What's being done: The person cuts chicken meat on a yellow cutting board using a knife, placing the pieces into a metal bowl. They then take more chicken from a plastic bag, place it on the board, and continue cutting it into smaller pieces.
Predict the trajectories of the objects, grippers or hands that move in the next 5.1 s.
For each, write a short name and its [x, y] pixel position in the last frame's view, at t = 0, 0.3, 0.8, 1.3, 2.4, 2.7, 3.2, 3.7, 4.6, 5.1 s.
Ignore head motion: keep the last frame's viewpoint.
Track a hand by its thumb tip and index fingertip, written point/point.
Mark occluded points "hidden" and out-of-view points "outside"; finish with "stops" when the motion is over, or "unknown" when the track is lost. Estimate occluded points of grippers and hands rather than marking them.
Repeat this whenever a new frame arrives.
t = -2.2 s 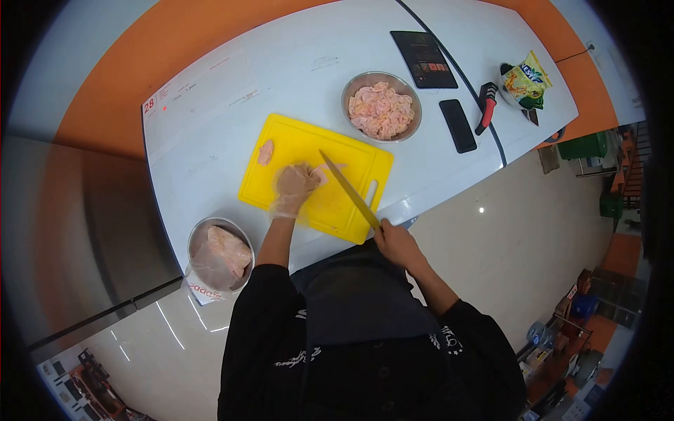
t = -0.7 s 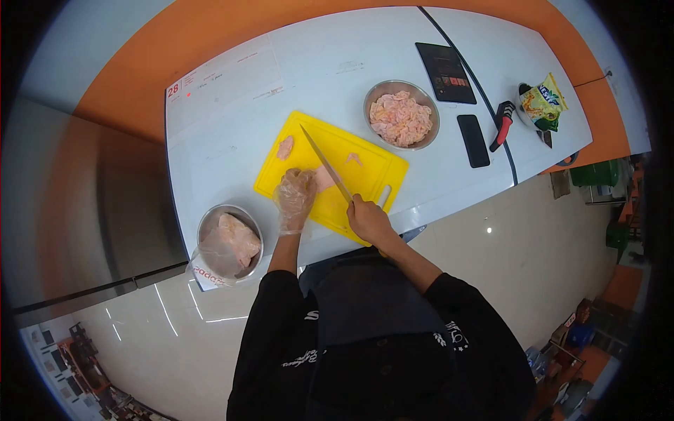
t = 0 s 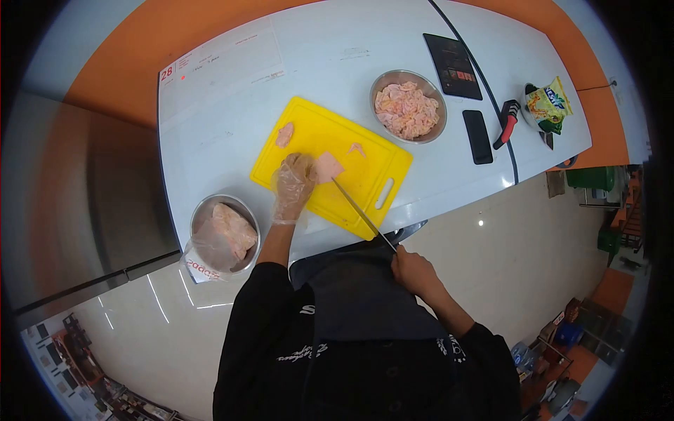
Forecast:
long knife with yellow handle: [373, 226] [374, 216] [374, 171] [351, 194] [375, 233] [390, 207] [376, 191] [372, 173] [362, 192] [395, 184]
small piece of raw chicken: [314, 172] [315, 172] [340, 178] [325, 187] [329, 183] stops
thin slice of raw chicken: [330, 165] [330, 165] [330, 165] [330, 165] [330, 165] [342, 154] [348, 153] [337, 144] [328, 144] [338, 144]
left hand: [314, 165]/[311, 162] [318, 172]/[310, 169] [334, 172]/[328, 170] [314, 191]/[310, 186] [320, 172]/[316, 170] [332, 156]/[326, 153] [331, 150]/[324, 143] [315, 156]/[313, 152] [322, 147]/[317, 145] [332, 143]/[335, 134]
right hand: [394, 260]/[401, 258] [397, 247]/[403, 248] [390, 203]/[396, 204] [370, 224]/[377, 225] [400, 263]/[406, 262] [407, 240]/[412, 244] [392, 224]/[396, 227] [388, 205]/[393, 208] [380, 228]/[385, 227] [408, 211]/[411, 218]

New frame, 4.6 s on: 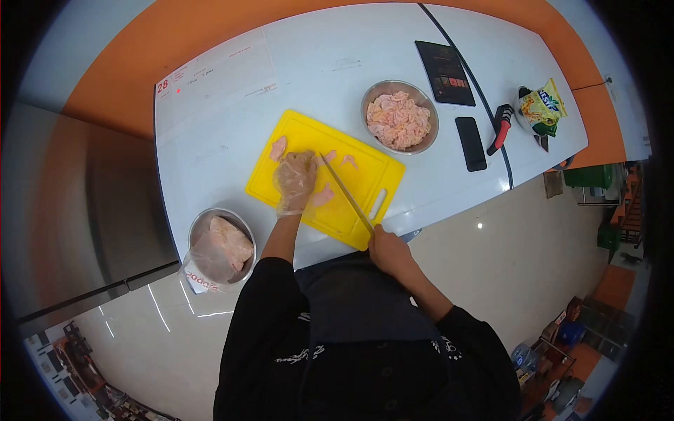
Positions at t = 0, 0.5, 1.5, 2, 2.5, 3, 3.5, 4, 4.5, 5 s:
long knife with yellow handle: [355, 204] [387, 195] [362, 229] [439, 190] [377, 194] [351, 194] [354, 190] [365, 198] [352, 208] [344, 208]
thin slice of raw chicken: [318, 160] [327, 157] [320, 193] hidden hidden hidden hidden hidden hidden hidden
large piece of raw chicken skin: [278, 148] [278, 148] [278, 148] [278, 148] [300, 155] [334, 191] [338, 188] [333, 178] [319, 181] [303, 190]
left hand: [315, 161]/[310, 159] [324, 157]/[327, 148] [322, 195]/[319, 190] [377, 131]/[369, 116] [302, 152]/[304, 153] [340, 194]/[338, 189] [330, 188]/[331, 197] [324, 173]/[332, 182] [321, 178]/[321, 188] [305, 190]/[304, 194]
right hand: [373, 239]/[378, 238] [400, 222]/[404, 228] [383, 250]/[387, 254] [435, 225]/[433, 233] [389, 228]/[393, 230] [366, 223]/[371, 223] [372, 226]/[378, 226] [378, 229]/[383, 230] [370, 236]/[376, 236] [364, 236]/[371, 238]

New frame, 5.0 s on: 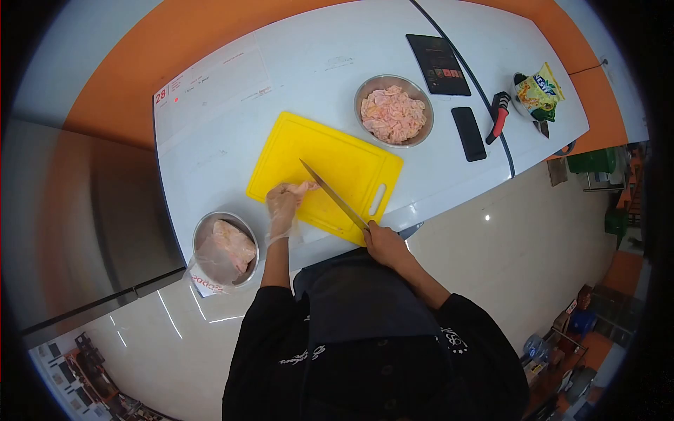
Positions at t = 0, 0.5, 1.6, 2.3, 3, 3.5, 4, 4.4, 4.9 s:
long knife with yellow handle: [343, 205] [343, 205] [348, 193] [347, 195] [349, 185] stops
large piece of raw chicken skin: [301, 189] [289, 184] [312, 170] [302, 174] [326, 172] [319, 179] [317, 177] [325, 175] [316, 168]
left hand: [303, 189]/[302, 192] [269, 176]/[273, 173] [306, 162]/[302, 169] [279, 173]/[270, 170] [310, 163]/[301, 156] [306, 184]/[300, 192] [282, 171]/[294, 170] [307, 155]/[314, 160] [291, 159]/[290, 158]
right hand: [364, 232]/[372, 234] [364, 232]/[372, 233] [368, 219]/[374, 220] [368, 222]/[374, 223] [366, 213]/[372, 216] stops

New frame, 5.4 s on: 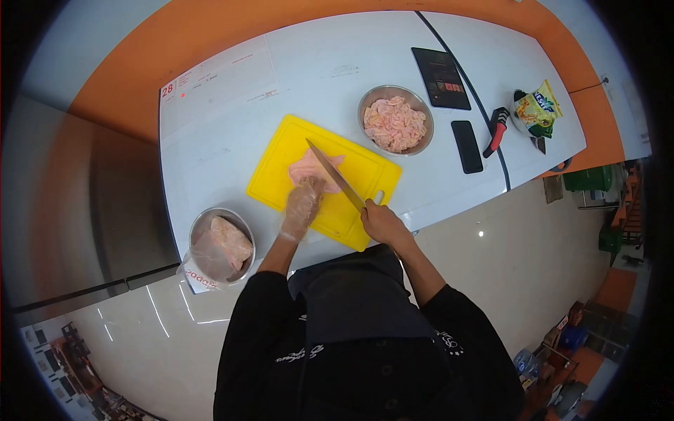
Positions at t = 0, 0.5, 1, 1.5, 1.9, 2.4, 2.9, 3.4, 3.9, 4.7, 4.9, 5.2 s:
long knife with yellow handle: [343, 184] [346, 183] [347, 183] [345, 183] [344, 185] [335, 189] [338, 188] [331, 180] [302, 155] [369, 276] [349, 224] [336, 198]
large piece of raw chicken skin: [316, 172] [321, 176] [322, 175] [321, 181] [322, 186] [316, 187] [319, 186] [316, 186] [307, 175] [319, 191] stops
left hand: [321, 193]/[322, 183] [324, 199]/[327, 195] [325, 200]/[328, 194] [337, 222]/[339, 216] [312, 190]/[306, 183] [289, 178]/[285, 178] [308, 160]/[304, 157] [294, 169]/[292, 165] [296, 162]/[291, 162] [300, 183]/[290, 176] [302, 195]/[295, 196] [279, 177]/[279, 185]
right hand: [363, 210]/[368, 212] [366, 205]/[373, 207] [365, 206]/[373, 207] [364, 206]/[372, 207] [364, 211]/[370, 211] [349, 218]/[354, 218] [352, 218]/[356, 216] [346, 214]/[352, 212] [316, 190]/[321, 187] [381, 309]/[390, 310] [362, 259]/[370, 261] [347, 231]/[355, 232]

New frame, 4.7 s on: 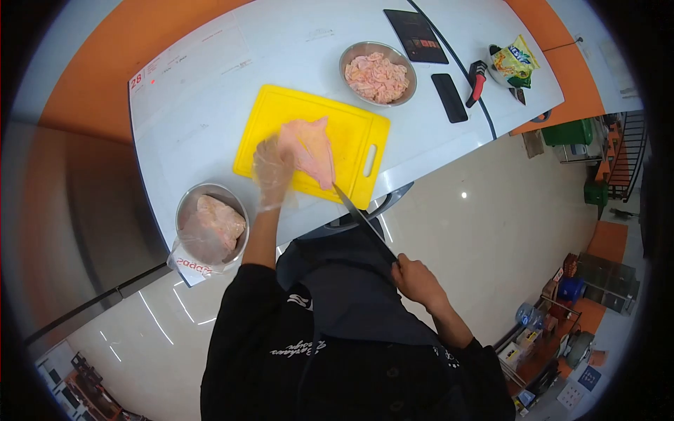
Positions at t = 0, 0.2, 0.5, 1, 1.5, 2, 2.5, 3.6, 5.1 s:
long knife with yellow handle: [373, 232] [346, 179] [327, 155] [347, 151] [309, 115] [375, 196] [357, 191] [373, 176] [364, 156]
large piece of raw chicken skin: [309, 149] [307, 151] [311, 146] [320, 141] [316, 141] [323, 143] [323, 146] [323, 152] [316, 140]
strip of raw chicken skin: hidden hidden [274, 145] [264, 133] [273, 127] stops
left hand: [287, 144]/[275, 138] [291, 157]/[283, 160] [266, 137]/[267, 146] [299, 125]/[291, 113] [295, 118]/[291, 118] [311, 117]/[306, 113] [354, 102]/[350, 98] [319, 137]/[315, 137] [295, 140]/[293, 138]
right hand: [392, 265]/[400, 265] [365, 214]/[373, 215] [344, 188]/[351, 188] [362, 185]/[367, 188] [330, 150]/[336, 149] [400, 230]/[405, 229] [381, 223]/[387, 224] [389, 209]/[391, 214] [379, 186]/[384, 192]

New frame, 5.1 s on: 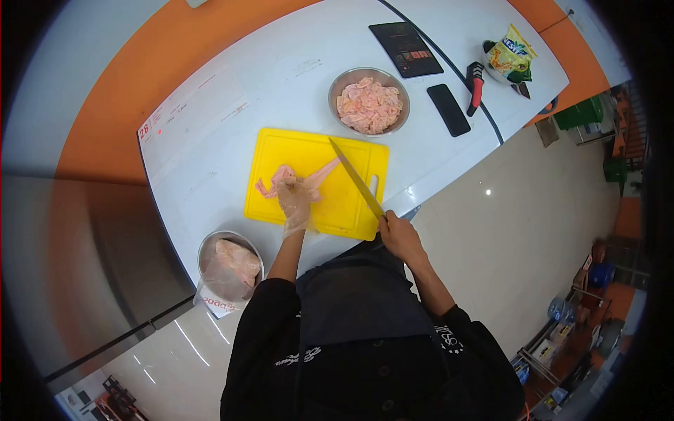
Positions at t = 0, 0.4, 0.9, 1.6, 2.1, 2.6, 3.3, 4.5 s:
long knife with yellow handle: [364, 191] [352, 179] [323, 161] [323, 182] [352, 212] [327, 189] [329, 207] [331, 212]
large piece of raw chicken skin: [317, 179] [318, 182] [323, 175] [314, 186] [320, 181] [310, 193] [312, 189] [308, 203]
left hand: [298, 181]/[295, 180] [300, 201]/[298, 194] [319, 171]/[315, 173] [306, 192]/[302, 187] [307, 180]/[304, 181] [285, 203]/[279, 195] [302, 203]/[299, 203] [304, 203]/[301, 204]
right hand: [381, 219]/[387, 223] [372, 207]/[380, 210] [348, 192]/[353, 191] [348, 210]/[356, 210] [379, 244]/[384, 242] [352, 216]/[359, 215] [355, 235]/[363, 234] [354, 238]/[362, 237]

